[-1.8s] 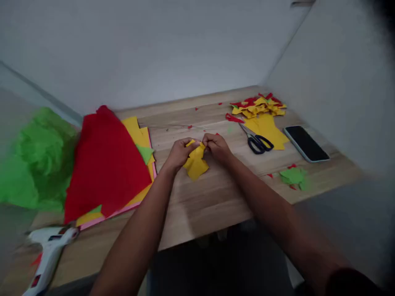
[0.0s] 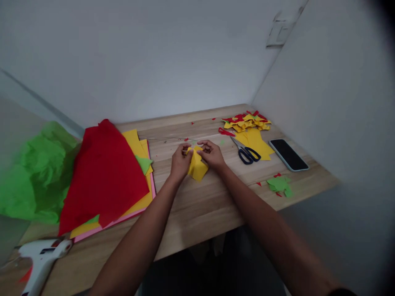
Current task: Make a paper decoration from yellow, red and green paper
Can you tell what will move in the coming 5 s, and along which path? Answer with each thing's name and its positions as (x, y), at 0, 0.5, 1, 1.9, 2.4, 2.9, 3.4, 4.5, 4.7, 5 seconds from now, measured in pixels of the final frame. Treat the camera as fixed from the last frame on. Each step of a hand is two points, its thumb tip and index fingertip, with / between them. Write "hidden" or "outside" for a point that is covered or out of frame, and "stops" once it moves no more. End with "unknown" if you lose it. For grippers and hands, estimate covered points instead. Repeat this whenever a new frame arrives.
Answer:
folded yellow paper piece: (197, 164) (195, 163) (195, 163) (198, 164) (200, 166) (201, 157) (189, 149) (194, 150) stops
left hand: (194, 150)/(193, 148) outside unknown
right hand: (198, 151)/(198, 144) (200, 152)/(199, 146) (199, 152)/(199, 147) (196, 151)/(196, 149) (195, 152)/(196, 151) (202, 146)/(201, 144) (205, 143)/(206, 139) (197, 152)/(196, 148) (197, 151)/(195, 148) (198, 150)/(196, 151)

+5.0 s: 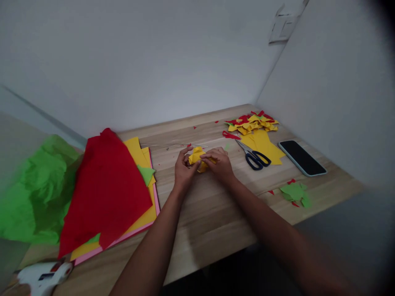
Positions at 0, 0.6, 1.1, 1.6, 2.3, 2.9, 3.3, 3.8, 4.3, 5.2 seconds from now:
left hand: (203, 161)/(193, 148) (201, 160)/(191, 148) (199, 161)/(199, 154) (200, 161)/(198, 155) (196, 156)/(189, 149) (202, 163)/(201, 153) (201, 163)/(204, 164) (201, 160)/(198, 155) (200, 162)/(200, 159) (198, 160)/(197, 157)
right hand: (202, 157)/(199, 158) (202, 159)/(203, 160) (201, 160)/(202, 161) (200, 161)/(201, 159) (198, 165)/(199, 165) (202, 157)/(205, 161) (202, 156)/(205, 160) (202, 161)/(202, 159) (201, 162)/(202, 160) (200, 158)/(201, 158)

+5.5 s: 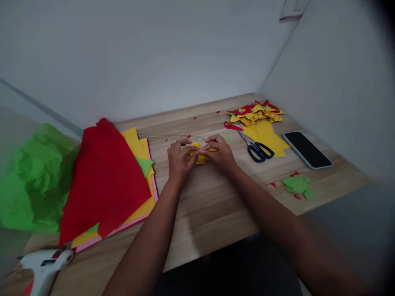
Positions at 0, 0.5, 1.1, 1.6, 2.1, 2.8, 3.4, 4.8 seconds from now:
folded yellow paper piece: (200, 154) (202, 157) (201, 150) (204, 150) (198, 139) (199, 139) (202, 142) (192, 146)
left hand: (199, 152)/(197, 149) (200, 153)/(198, 153) (189, 145)/(185, 144) (200, 154)/(196, 142) (194, 148)/(187, 145) (203, 153)/(198, 146) (201, 151)/(199, 146) (192, 146)/(185, 146)
right hand: (200, 151)/(202, 151) (201, 150)/(202, 152) (201, 148)/(207, 131) (205, 146)/(210, 129) (200, 150)/(201, 150) (201, 149)/(203, 151) (200, 152)/(202, 150) (199, 152)/(199, 150)

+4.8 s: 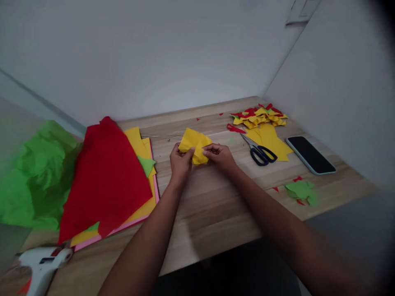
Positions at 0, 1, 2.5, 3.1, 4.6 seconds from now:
folded yellow paper piece: (196, 146) (199, 144) (205, 142) (204, 146) (204, 137)
left hand: (195, 147)/(188, 146) (203, 151)/(192, 141) (206, 155)/(190, 137) (202, 153)/(202, 150) (201, 150)/(191, 142)
right hand: (202, 153)/(202, 151) (203, 150)/(205, 149) (204, 151)/(201, 150) (205, 151)/(204, 151) (209, 148)/(212, 143)

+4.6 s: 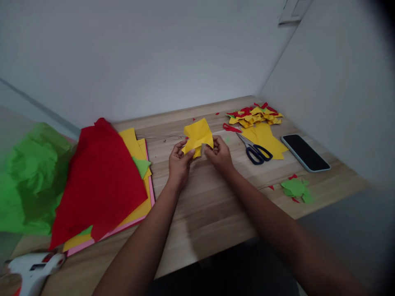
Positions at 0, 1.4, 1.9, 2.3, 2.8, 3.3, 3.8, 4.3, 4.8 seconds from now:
folded yellow paper piece: (198, 137) (195, 158) (200, 158) (200, 158) (201, 157) (202, 157) (199, 158) (198, 155) (197, 149)
left hand: (195, 151)/(185, 143) (191, 148)/(188, 151) (185, 145)/(179, 140) (183, 151)/(183, 146) (193, 153)/(189, 146) (198, 153)/(198, 152) (195, 153)/(193, 145) (190, 148)/(183, 145) (193, 151)/(184, 141)
right hand: (204, 148)/(207, 144) (202, 150)/(201, 143) (209, 150)/(207, 149) (217, 147)/(212, 146) (208, 149)/(207, 143) (203, 147)/(206, 150) (202, 146)/(205, 150) (199, 152)/(199, 151) (201, 147)/(205, 138)

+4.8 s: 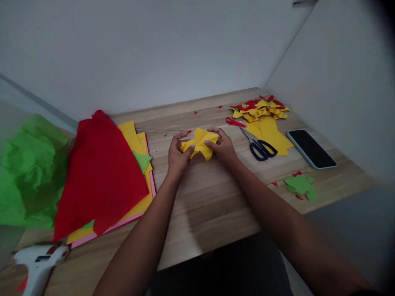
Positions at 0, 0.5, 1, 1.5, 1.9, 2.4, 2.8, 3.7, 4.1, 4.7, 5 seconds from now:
folded yellow paper piece: (200, 144) (196, 147) (202, 156) stops
left hand: (195, 146)/(186, 136) (186, 144)/(182, 138) (196, 150)/(196, 147) (196, 148)/(197, 144) (193, 146)/(194, 142) (197, 148)/(197, 144) (197, 148)/(198, 146) (196, 148)/(196, 144) (196, 148)/(195, 145) (197, 149)/(197, 146) (199, 149)/(199, 148)
right hand: (204, 141)/(208, 132) (202, 148)/(199, 141) (202, 147)/(201, 138) (200, 152)/(197, 140) (199, 150)/(198, 140) (200, 148)/(200, 138) (201, 148)/(201, 144) (202, 147)/(206, 142) (200, 149)/(201, 141) (200, 148)/(199, 144) (200, 148)/(199, 140)

